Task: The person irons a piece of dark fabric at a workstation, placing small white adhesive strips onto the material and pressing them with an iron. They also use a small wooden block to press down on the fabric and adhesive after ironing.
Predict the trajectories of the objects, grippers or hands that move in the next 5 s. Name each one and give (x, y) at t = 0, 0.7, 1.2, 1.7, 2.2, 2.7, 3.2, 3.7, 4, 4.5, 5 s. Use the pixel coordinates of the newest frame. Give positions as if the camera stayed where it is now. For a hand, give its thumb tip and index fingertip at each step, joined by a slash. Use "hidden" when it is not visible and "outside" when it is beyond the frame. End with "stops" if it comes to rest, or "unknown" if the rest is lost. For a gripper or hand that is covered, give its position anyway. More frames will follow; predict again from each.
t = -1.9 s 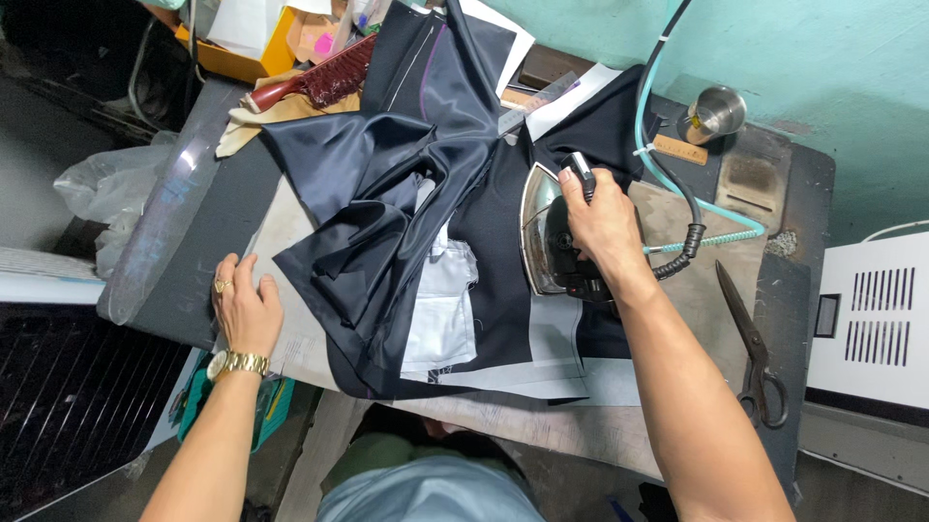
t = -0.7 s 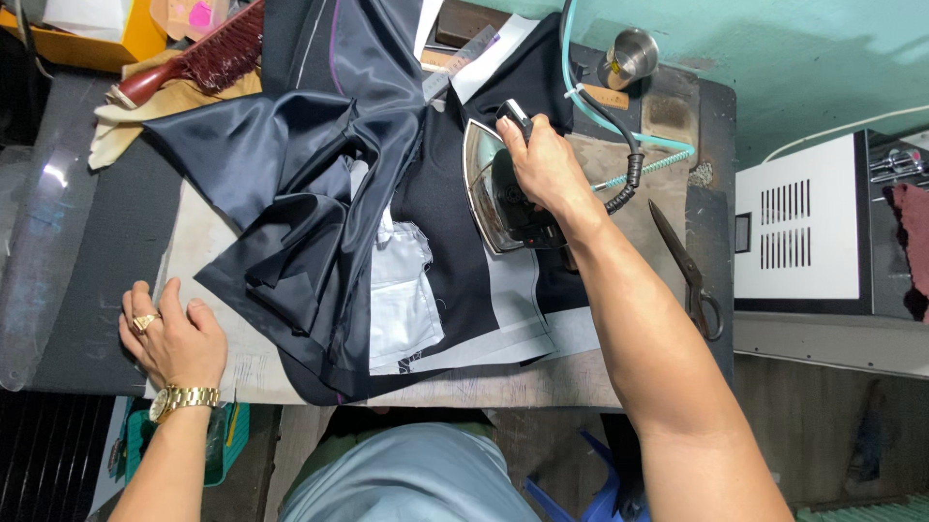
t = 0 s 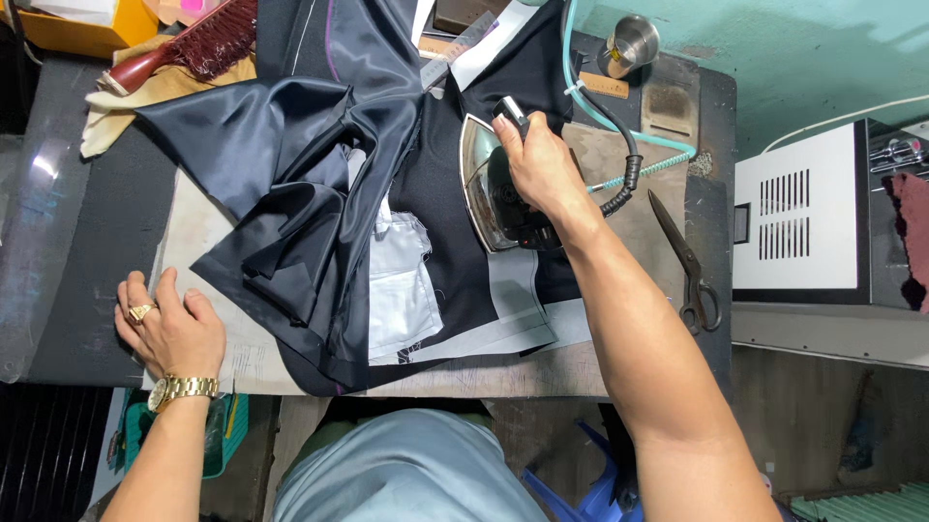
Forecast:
steam iron: (505, 188) (504, 200) (506, 184) (504, 194) (508, 188) (504, 183) (499, 181) (498, 165) (496, 160) (498, 162) (504, 182)
brown pressing block: (467, 12) (467, 12) (467, 12) (467, 12) (467, 12) (467, 12) (467, 12) (467, 12) (464, 11) outside (122, 232)
left hand: (189, 296)/(172, 273) (190, 297)/(172, 273) (192, 296)/(172, 272) (193, 296)/(174, 272) (188, 291)/(172, 269) (286, 70)/(235, 38) (330, 66)/(348, 65) (431, 5)/(440, 12) (471, 49)/(461, 9) (475, 8)/outside (140, 293)/(95, 274)

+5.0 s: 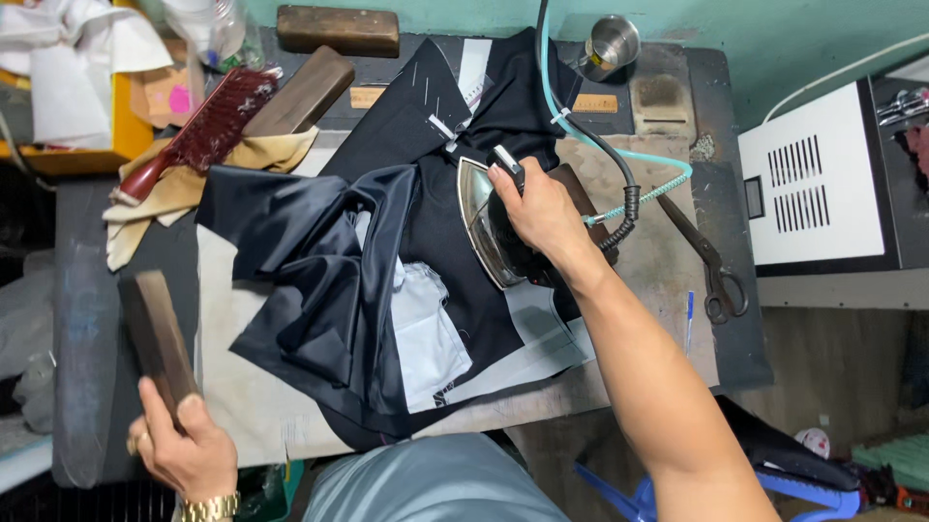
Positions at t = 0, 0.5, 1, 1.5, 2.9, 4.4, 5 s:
steam iron: (504, 226) (520, 236) (517, 222) (519, 246) (502, 220) (516, 230) (530, 252)
brown pressing block: (160, 345) (205, 370) (205, 357) (200, 356) (252, 304) (216, 356) (213, 357)
left hand: (186, 395)/(143, 385) (232, 364)/(192, 347) (230, 351)/(189, 337) (231, 354)/(186, 340) (437, 127)/(442, 134) (240, 362)/(201, 354) (237, 363)/(201, 352)
right hand: (494, 171)/(515, 187) (509, 178)/(528, 192) (500, 166)/(521, 176) (506, 201)/(531, 209) (498, 196)/(524, 211) (498, 169)/(522, 185) (515, 204)/(536, 213)

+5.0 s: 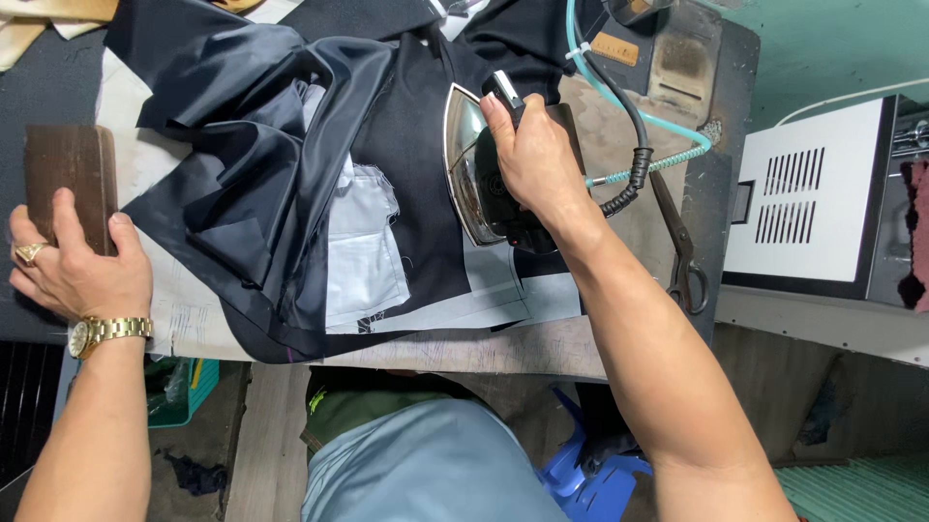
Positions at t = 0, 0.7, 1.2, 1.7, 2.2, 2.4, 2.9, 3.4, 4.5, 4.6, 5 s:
steam iron: (493, 170) (490, 149) (491, 171) (491, 151) (490, 171) (490, 166) (489, 158) (486, 141) (550, 127) (585, 123) (628, 167)
brown pressing block: (71, 193) (72, 192) (73, 192) (74, 191) (74, 189) (74, 190) (76, 189) (75, 187) (493, 117) (505, 116) (509, 115)
left hand: (119, 221)/(69, 193) (121, 219)/(68, 191) (120, 219)/(69, 192) (121, 221)/(70, 193) (122, 218)/(69, 192) (121, 220)/(71, 192) (121, 221)/(71, 193) (121, 217)/(72, 191) (497, 157)/(468, 109) (507, 151)/(479, 106) (503, 152)/(478, 111)
right hand: (489, 100)/(513, 127) (484, 69)/(510, 100) (484, 107)/(508, 133) (486, 70)/(512, 104) (485, 101)/(510, 129) (485, 91)/(512, 120) (485, 80)/(511, 110) (485, 56)/(511, 92) (550, 54)/(569, 71) (601, 51)/(609, 69) (663, 99)/(655, 123)

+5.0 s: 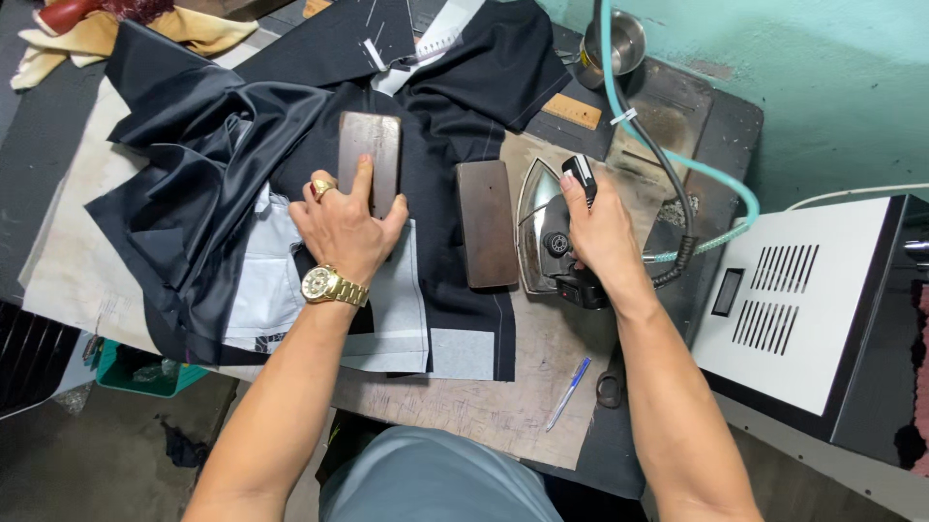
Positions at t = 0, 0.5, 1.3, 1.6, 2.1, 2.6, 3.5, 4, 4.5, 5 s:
steam iron: (563, 232) (586, 227) stops
dark jacket with satin lining: (298, 196) (298, 196) (298, 196) (298, 196) (298, 196) (298, 196) (331, 193) (308, 208) stops
brown pressing block: (367, 168) (366, 167) (363, 173) (359, 173) (15, 211) outside stops
brown pressing block: (488, 223) (488, 223) (531, 357) (561, 431) (447, 432) (204, 319) (32, 166) stops
left hand: (398, 201)/(367, 160) (399, 198)/(365, 158) (399, 202)/(364, 164) (399, 200)/(363, 160) (56, 208)/outside (125, 317)/(150, 263) (234, 300)/(230, 298) (258, 273)/(268, 264) (328, 162)/(334, 126) (327, 154)/(332, 120)
right hand: (572, 168)/(576, 191) (598, 178)/(622, 156) (508, 377)/(542, 339) (540, 441)/(580, 412) (440, 473)/(462, 438) (194, 365)/(190, 325) (460, 355)/(460, 382) (461, 304)/(468, 286) (452, 178)/(466, 155) (420, 209)/(439, 188)

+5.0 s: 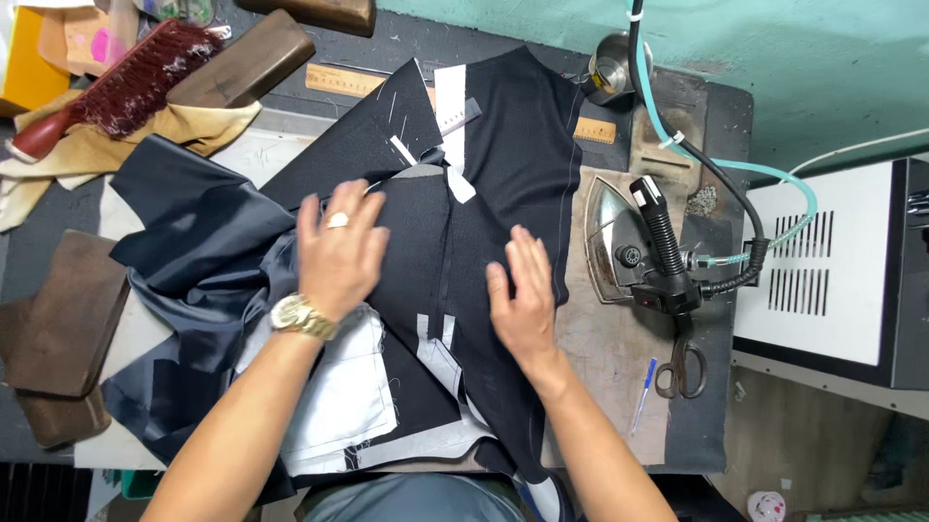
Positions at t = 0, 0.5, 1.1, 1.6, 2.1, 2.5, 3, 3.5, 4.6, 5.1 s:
dark jacket with satin lining: (367, 278) (353, 288) (348, 288) (352, 300) (343, 302) (339, 303) (345, 297) stops
left hand: (382, 228)/(381, 194) (308, 259)/(306, 265) (369, 419)/(364, 416) (380, 436)/(349, 438) (373, 251)/(358, 213) (387, 279)/(378, 237) (394, 254)/(388, 214) (389, 240)/(374, 191) (391, 358)/(368, 314) (299, 454)/(313, 451)
right hand: (490, 265)/(506, 240) (441, 262)/(465, 232) (496, 338)/(507, 348) (508, 353)/(511, 340) (494, 166)/(499, 133) (469, 349)/(489, 318) (448, 248)/(464, 211) (433, 217)/(440, 189) (452, 342)/(468, 313) (491, 402)/(503, 369)

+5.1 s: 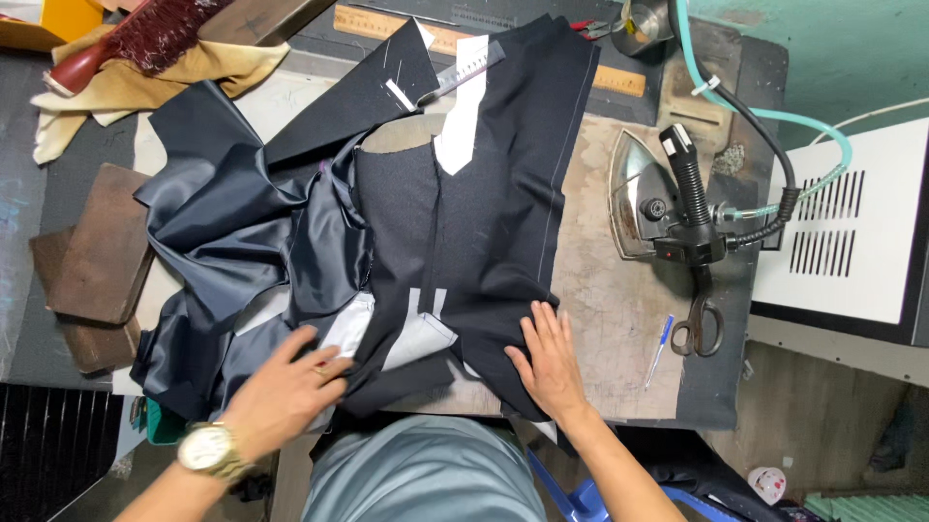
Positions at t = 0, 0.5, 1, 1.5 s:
left hand: (326, 386)/(338, 385) (366, 326)/(355, 282) (439, 431)/(448, 386) (351, 391)/(360, 391)
right hand: (508, 349)/(521, 318) (508, 358)/(498, 349) (491, 383)/(485, 374) (448, 457)/(439, 426)

